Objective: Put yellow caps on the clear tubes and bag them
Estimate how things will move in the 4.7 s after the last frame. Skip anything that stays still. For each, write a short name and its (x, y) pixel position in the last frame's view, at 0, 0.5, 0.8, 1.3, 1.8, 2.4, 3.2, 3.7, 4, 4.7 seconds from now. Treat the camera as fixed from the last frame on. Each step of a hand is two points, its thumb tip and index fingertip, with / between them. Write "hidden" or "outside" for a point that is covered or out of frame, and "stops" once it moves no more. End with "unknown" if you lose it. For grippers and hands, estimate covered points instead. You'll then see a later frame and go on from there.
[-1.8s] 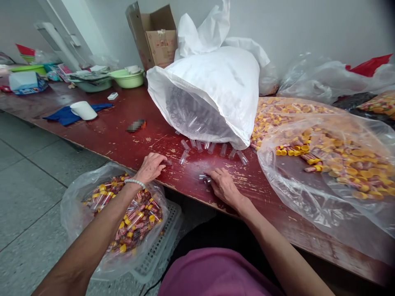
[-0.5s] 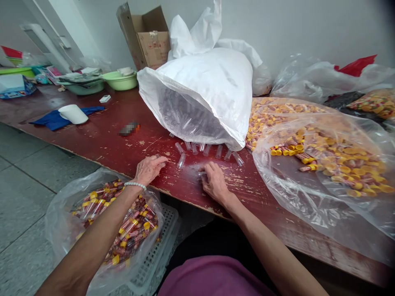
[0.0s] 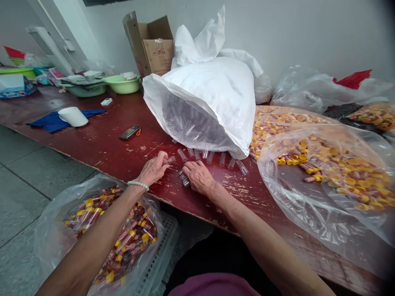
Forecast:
bunch of clear plastic tubes: (185, 178) (191, 178) (206, 173) (206, 178) (210, 180) (209, 181) (228, 192) (231, 194) stops
yellow cap with pink stem: hidden hidden hidden hidden hidden hidden (315, 177) (260, 191) (243, 193) (242, 193)
left hand: (167, 165)/(170, 158) (178, 161)/(185, 160) (191, 172)/(192, 161) (211, 184)/(208, 167) (215, 187)/(212, 173) (217, 187)/(213, 173) (236, 200)/(234, 185) (238, 202)/(238, 188) stops
right hand: (188, 177)/(185, 174) (198, 181)/(194, 176) (204, 178)/(204, 170) (198, 181)/(210, 164) (201, 203)/(220, 171) (228, 196)/(232, 177) (302, 179)/(298, 174) (262, 198)/(247, 188) (258, 197)/(247, 188) (309, 166)/(309, 163)

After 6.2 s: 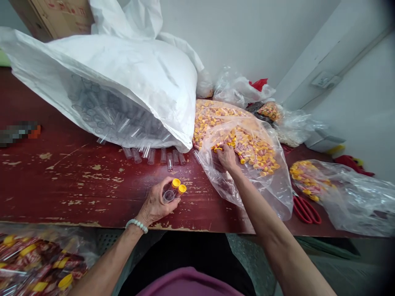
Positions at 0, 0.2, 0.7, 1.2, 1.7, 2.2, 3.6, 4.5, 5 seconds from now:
bunch of clear plastic tubes: (172, 192) (172, 191) (171, 191) (172, 191) (173, 189) (172, 189) (173, 190) (168, 188) (150, 213)
yellow cap with pink stem: (218, 149) (216, 147) (227, 158) (173, 195) (174, 191) (174, 191) (176, 193) (174, 189) hidden
yellow cap with pink stem: hidden hidden hidden hidden (226, 157) (225, 166) (170, 193) (167, 186) hidden
yellow cap with pink stem: hidden hidden hidden hidden hidden hidden (190, 174) (166, 183) hidden
left hand: (177, 197)/(176, 182) (178, 197)/(176, 183) (178, 198)/(177, 182) (178, 198)/(179, 183) (179, 197)/(176, 182) (182, 198)/(178, 182) (179, 199)/(178, 182) (178, 197)/(175, 180) (167, 227)/(165, 217)
right hand: (219, 149)/(219, 147) (214, 148)/(218, 145) (221, 160)/(223, 156) (183, 195)/(175, 184) (228, 163)/(223, 158) (226, 168)/(222, 163) (194, 174)/(188, 171) (172, 207)/(165, 179) (151, 242)/(139, 204)

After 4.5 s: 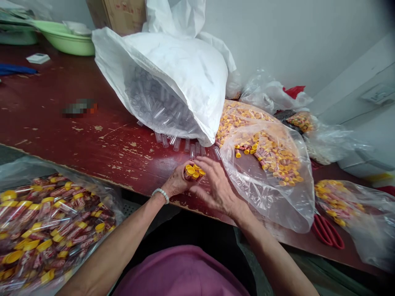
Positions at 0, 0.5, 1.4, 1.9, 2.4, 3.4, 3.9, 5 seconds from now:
bunch of clear plastic tubes: (193, 172) (177, 187) (122, 223) outside hidden hidden hidden hidden
clear plastic bag of capped tubes: (56, 224) (56, 224) (56, 224) (56, 224) (46, 224) (15, 226) stops
left hand: (198, 182)/(198, 167) (190, 202)/(188, 194) (133, 227)/(136, 217) outside unknown
right hand: (196, 186)/(194, 161) (173, 212)/(172, 177) (128, 242)/(122, 204) (142, 229)/(133, 211) (151, 220)/(142, 206) (200, 164)/(202, 154) (199, 164)/(201, 155) (176, 142)/(170, 137)

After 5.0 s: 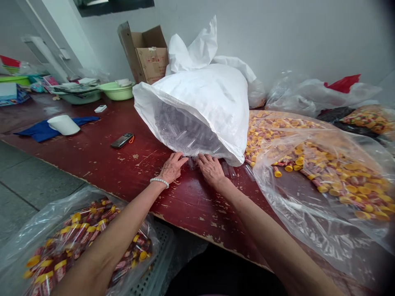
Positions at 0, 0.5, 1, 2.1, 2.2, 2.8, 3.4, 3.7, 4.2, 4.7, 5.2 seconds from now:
bunch of clear plastic tubes: (193, 162) (190, 164) (184, 168) (197, 178) (198, 178) (199, 182) (218, 193) (219, 190) (227, 199) stops
yellow cap with pink stem: hidden hidden hidden hidden hidden hidden (285, 174) (285, 174) (289, 177) (242, 200) (239, 196)
left hand: (177, 165)/(189, 159) (174, 169)/(185, 164) (175, 168)/(184, 164) (181, 179)/(183, 177) (182, 177)/(183, 177) (206, 195)/(202, 173) (227, 202)/(223, 182) (233, 201)/(227, 182) (232, 209)/(237, 190) stops
right hand: (203, 164)/(196, 159) (203, 178)/(197, 170) (192, 169)/(186, 166) (196, 182)/(196, 175) (196, 182)/(197, 175) (191, 187)/(203, 168) (208, 207)/(222, 178) (267, 186)/(263, 177) (283, 176)/(277, 171) (254, 205)/(243, 195) (286, 175)/(277, 169)

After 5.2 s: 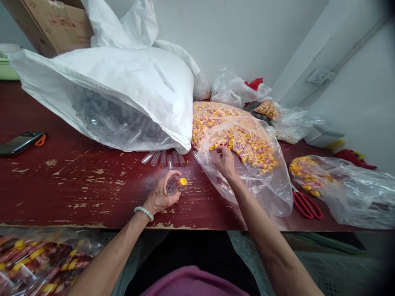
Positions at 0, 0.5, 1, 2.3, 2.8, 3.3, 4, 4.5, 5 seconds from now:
yellow cap with pink stem: (215, 148) (221, 151) (184, 177) stops
yellow cap with pink stem: hidden hidden hidden (208, 169) (184, 186) stops
yellow cap with pink stem: hidden hidden hidden hidden hidden (219, 149) (195, 182) (176, 191) (177, 191)
right hand: (219, 155)/(213, 151) (219, 152)/(216, 148) (185, 182)/(178, 173) (210, 170)/(205, 164) (182, 164)/(181, 152) (220, 148)/(217, 145) (201, 176)/(197, 172) (179, 167)/(177, 155) (220, 147)/(218, 143)

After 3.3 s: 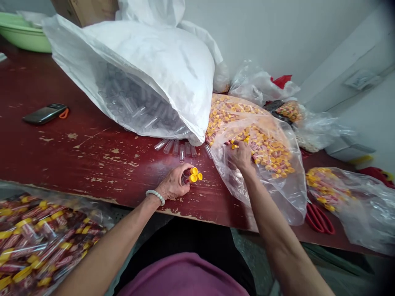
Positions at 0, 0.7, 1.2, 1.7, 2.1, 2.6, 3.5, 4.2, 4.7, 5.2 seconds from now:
bunch of clear plastic tubes: (191, 176) (191, 176) (190, 177) (192, 176) (191, 176) (192, 176) (180, 185) (146, 219) hidden hidden
yellow cap with pink stem: (235, 146) (212, 174) (187, 180) (188, 180) (186, 180) (188, 180) hidden hidden hidden hidden
yellow cap with pink stem: hidden hidden hidden (238, 142) (241, 145) (190, 171) hidden hidden hidden hidden
left hand: (188, 183)/(195, 170) (188, 183)/(196, 171) (188, 182)/(196, 172) (187, 184)/(196, 170) (187, 183)/(195, 169) (188, 183)/(195, 173) (188, 198)/(189, 188) (149, 226)/(157, 211) outside (75, 183)/(68, 171)
right hand: (237, 145)/(234, 141) (219, 169)/(214, 164) (197, 157)/(197, 144) (239, 143)/(237, 139) (243, 147)/(243, 145) (198, 172)/(190, 163) (188, 203)/(185, 173) (149, 239)/(145, 203) (161, 232)/(151, 219) (189, 169)/(187, 158)

